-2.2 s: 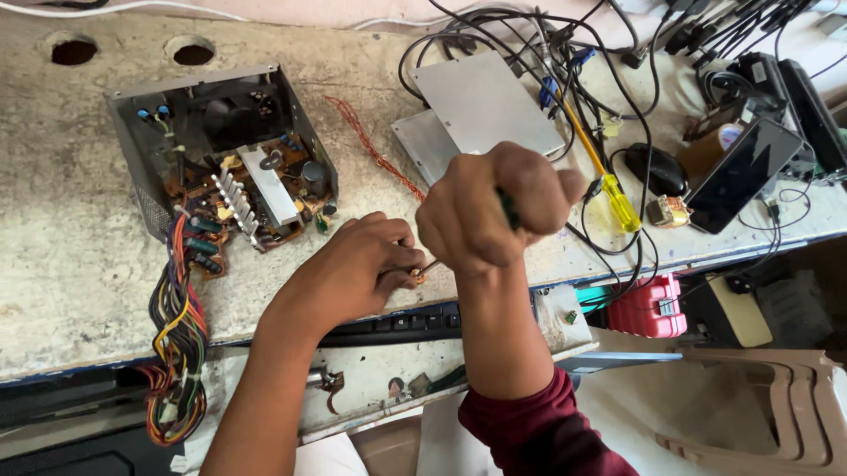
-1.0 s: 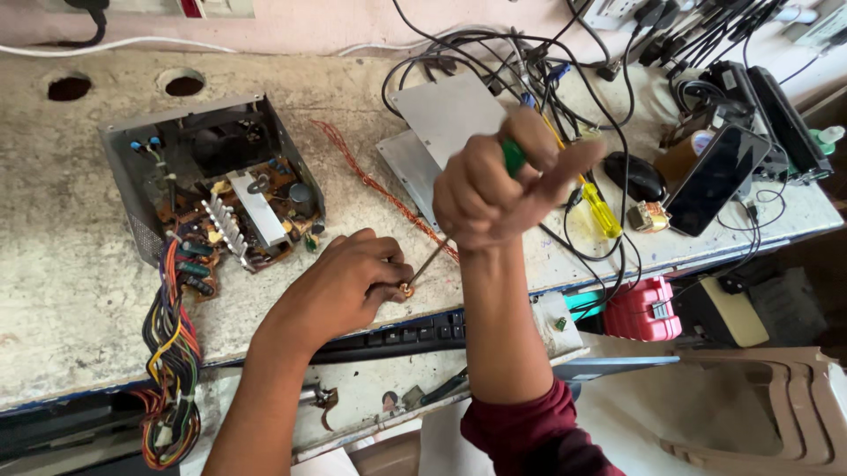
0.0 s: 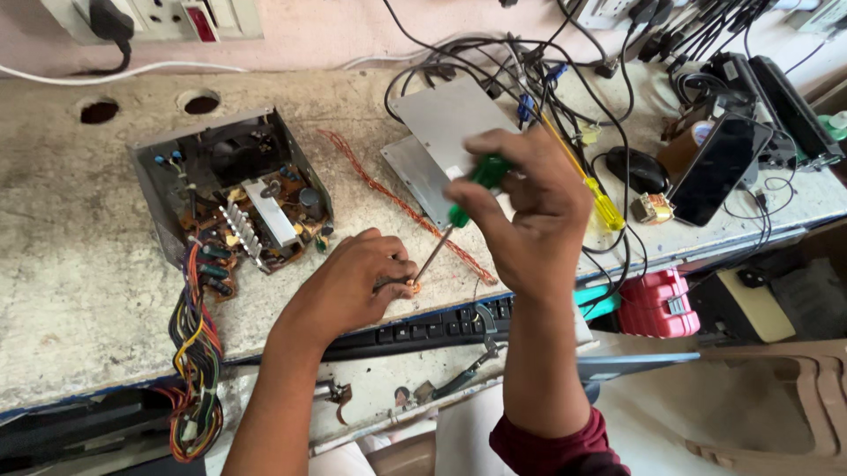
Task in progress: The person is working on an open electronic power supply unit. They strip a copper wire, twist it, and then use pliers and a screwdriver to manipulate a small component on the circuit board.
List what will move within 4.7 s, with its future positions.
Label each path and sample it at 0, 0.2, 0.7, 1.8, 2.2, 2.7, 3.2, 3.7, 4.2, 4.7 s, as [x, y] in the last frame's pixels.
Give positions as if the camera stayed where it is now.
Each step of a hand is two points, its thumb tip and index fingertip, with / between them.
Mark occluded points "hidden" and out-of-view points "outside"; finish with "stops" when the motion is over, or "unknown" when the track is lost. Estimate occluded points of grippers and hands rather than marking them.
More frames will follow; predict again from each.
green-handled screwdriver: [455, 221] [440, 229] [451, 232] [479, 207] [534, 285] [516, 340] [437, 368] [450, 329] [441, 281] [440, 235]
small copper wire coil: [412, 286] [413, 284] [414, 287] [416, 282] [414, 287] [425, 275] [385, 292] [354, 262] [314, 253] [326, 231]
left hand: [407, 296]/[411, 281] [408, 295]/[410, 279] [409, 295]/[413, 278] [411, 292]/[420, 279] [414, 301]/[418, 289] [421, 292]/[431, 268] [364, 310]/[403, 290] [350, 282]/[378, 244] [320, 287]/[337, 242] [336, 252]/[354, 206]
right hand: [450, 182]/[465, 132] [450, 210]/[453, 151] [440, 220]/[449, 174] [581, 112]/[555, 157] [605, 292]/[605, 285] [537, 375]/[545, 348] [466, 377]/[436, 382] [458, 341]/[455, 327] [431, 292]/[455, 281] [432, 249]/[451, 229]

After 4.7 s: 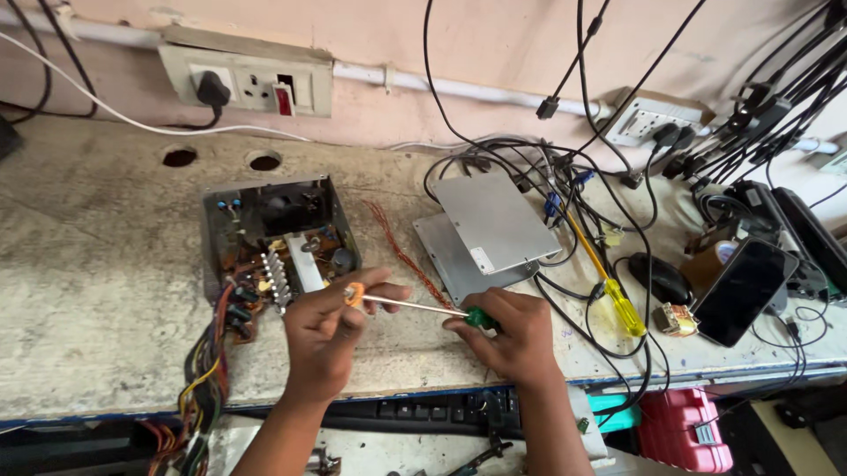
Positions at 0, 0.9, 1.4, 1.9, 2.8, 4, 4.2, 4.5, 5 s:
green-handled screwdriver: [457, 313] [460, 313] [455, 310] [464, 307] [500, 307] [516, 306] stops
small copper wire coil: [355, 294] [365, 285] [364, 274] [371, 284] [396, 284] [445, 309] [451, 309] [444, 316] [435, 322]
left hand: [360, 314]/[383, 274] [376, 289]/[376, 261] [383, 291]/[371, 255] [387, 290]/[378, 260] [398, 301]/[391, 270] [432, 330]/[436, 293] [441, 335]/[438, 296] [432, 328]/[437, 304] [428, 311]/[431, 304]
right hand: [447, 326]/[467, 309] [471, 321]/[465, 318] [478, 311]/[470, 316] [467, 320]/[477, 307] [509, 286]/[533, 290] [458, 308]/[449, 306] [462, 310]/[456, 311] [453, 314]/[446, 313] [443, 323]/[438, 320]

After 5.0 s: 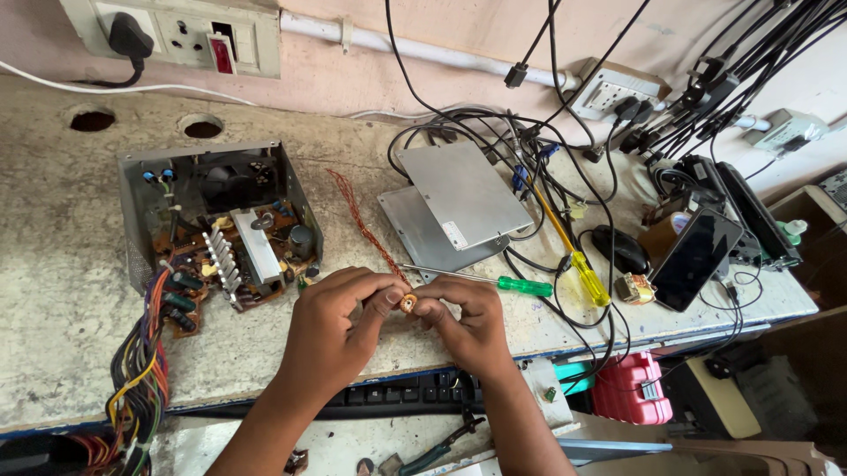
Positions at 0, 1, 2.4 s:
left hand: [400, 292]/[403, 283] [405, 310]/[413, 282] [449, 332]/[491, 271]
right hand: [416, 303]/[410, 300] [422, 298]/[419, 283] outside/[453, 327]

